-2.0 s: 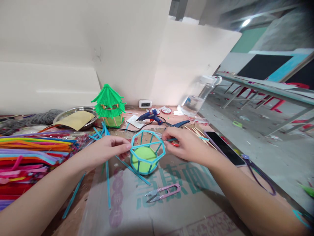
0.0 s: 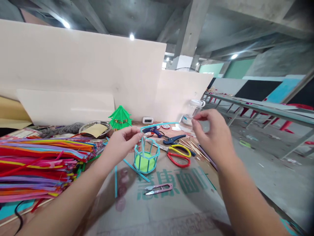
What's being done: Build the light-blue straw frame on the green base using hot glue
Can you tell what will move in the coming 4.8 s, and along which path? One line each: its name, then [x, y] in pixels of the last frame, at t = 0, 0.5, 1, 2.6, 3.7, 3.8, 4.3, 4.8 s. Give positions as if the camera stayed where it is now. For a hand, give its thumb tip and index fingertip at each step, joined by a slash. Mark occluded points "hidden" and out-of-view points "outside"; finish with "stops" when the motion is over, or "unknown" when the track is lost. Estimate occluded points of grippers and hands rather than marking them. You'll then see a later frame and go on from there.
light-blue straw piece: [143, 140] [139, 136] [128, 130] [125, 123] [127, 145] [130, 147] [133, 150] [133, 151]
red and yellow scissors: [177, 155] [175, 156] [176, 144] [183, 155] [174, 159] stops
blue hot glue gun: [153, 130] [153, 130] [153, 130] [153, 130] [150, 128] [155, 123] [165, 129] [158, 138]
left hand: [146, 133]/[143, 137] [140, 129]/[139, 131] [131, 120]/[130, 124] [127, 126]/[128, 123] [132, 150]/[133, 150] [133, 153]/[135, 153] [135, 156]/[135, 158] [135, 157]/[135, 158]
right hand: [189, 125]/[187, 123] [177, 155]/[166, 146] [173, 149]/[167, 138] [176, 154]/[176, 148] [152, 132]/[154, 133] [155, 128]/[157, 129] [163, 134]/[164, 140] [156, 146]/[155, 143]

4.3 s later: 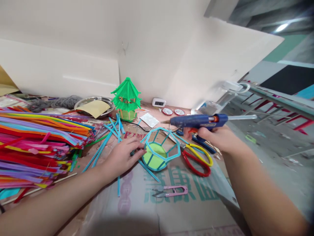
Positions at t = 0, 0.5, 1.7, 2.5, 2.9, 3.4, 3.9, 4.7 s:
blue hot glue gun: [199, 122] [179, 135] [175, 135] [176, 136] [213, 118] [222, 135] [219, 135] [214, 136]
right hand: [193, 129]/[186, 135] [177, 144]/[173, 137] [171, 143]/[168, 139] [172, 144]/[167, 140] [205, 128]/[192, 133] [209, 144]/[205, 147] [205, 142]/[202, 143] [200, 141]/[197, 138]

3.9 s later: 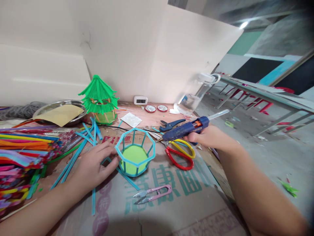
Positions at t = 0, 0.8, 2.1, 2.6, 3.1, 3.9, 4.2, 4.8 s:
light-blue straw piece: hidden hidden hidden hidden [118, 156] [114, 149] [84, 140] [143, 141]
blue hot glue gun: [187, 130] [186, 130] [187, 130] [187, 132] [174, 109] [140, 111] stops
left hand: [118, 157]/[119, 157] [118, 157]/[118, 157] [117, 158]/[120, 155] [118, 157]/[119, 157] [118, 170]/[121, 168] [117, 166]/[117, 160] [81, 154]/[91, 152] [128, 146]/[135, 139]
right hand: [181, 137]/[181, 137] [179, 136]/[178, 133] [184, 139]/[187, 143] [184, 140]/[185, 141] [168, 114]/[164, 118] [139, 118]/[143, 119] [164, 117]/[162, 115] [164, 136]/[156, 135]

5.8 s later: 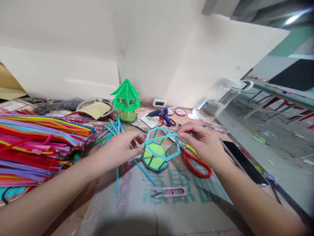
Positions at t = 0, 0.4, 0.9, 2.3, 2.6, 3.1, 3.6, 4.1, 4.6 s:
light-blue straw frame on green base: [159, 151] [159, 151] [159, 151] [159, 151] [159, 151] [159, 151] [159, 153] [162, 158] [168, 168]
left hand: [143, 149]/[143, 145] [141, 137]/[143, 137] [144, 135]/[144, 140] [150, 140]/[144, 151] [150, 140]/[144, 151] [137, 126]/[132, 133] [140, 131]/[135, 139] [158, 136]/[170, 131] [165, 144]/[167, 136]
right hand: [179, 133]/[179, 134] [179, 133]/[179, 135] [178, 134]/[178, 136] [180, 137]/[179, 140] [182, 137]/[182, 139] [176, 150]/[169, 145] [166, 155]/[163, 158] [166, 156]/[164, 157] [165, 158]/[165, 160]

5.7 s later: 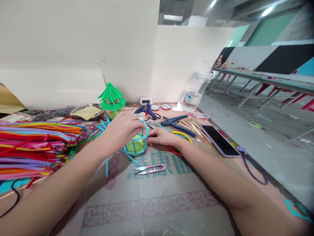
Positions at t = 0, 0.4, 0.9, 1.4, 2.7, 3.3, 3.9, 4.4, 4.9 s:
light-blue straw piece: [139, 138] [138, 138] [135, 128] [138, 129] [136, 131] [138, 128] stops
light-blue straw frame on green base: [136, 140] [135, 139] [135, 137] [130, 136] [129, 136] [133, 136] [137, 135] stops
left hand: [143, 128]/[145, 130] [140, 125]/[143, 126] [118, 123]/[122, 128] [125, 135]/[129, 135] [127, 134]/[131, 135] [127, 135]/[130, 136] [131, 143]/[129, 144] stops
right hand: [145, 142]/[148, 146] [145, 141]/[148, 145] [145, 140]/[148, 145] [144, 120]/[144, 121] [132, 128]/[129, 131] [140, 111]/[139, 112] [157, 135]/[151, 123] stops

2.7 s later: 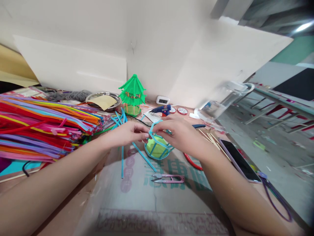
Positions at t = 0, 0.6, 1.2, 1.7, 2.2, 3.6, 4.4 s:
left hand: [151, 137]/[153, 138] [151, 137]/[151, 138] [151, 146]/[146, 145] [151, 146]/[146, 145] [151, 146]/[147, 145] [175, 137]/[179, 133] [175, 136]/[174, 136]
right hand: [158, 131]/[153, 134] [176, 117]/[172, 116] [182, 144]/[181, 130] [180, 144]/[177, 133] [180, 143]/[179, 131] [172, 140]/[168, 143] [172, 141]/[168, 143]

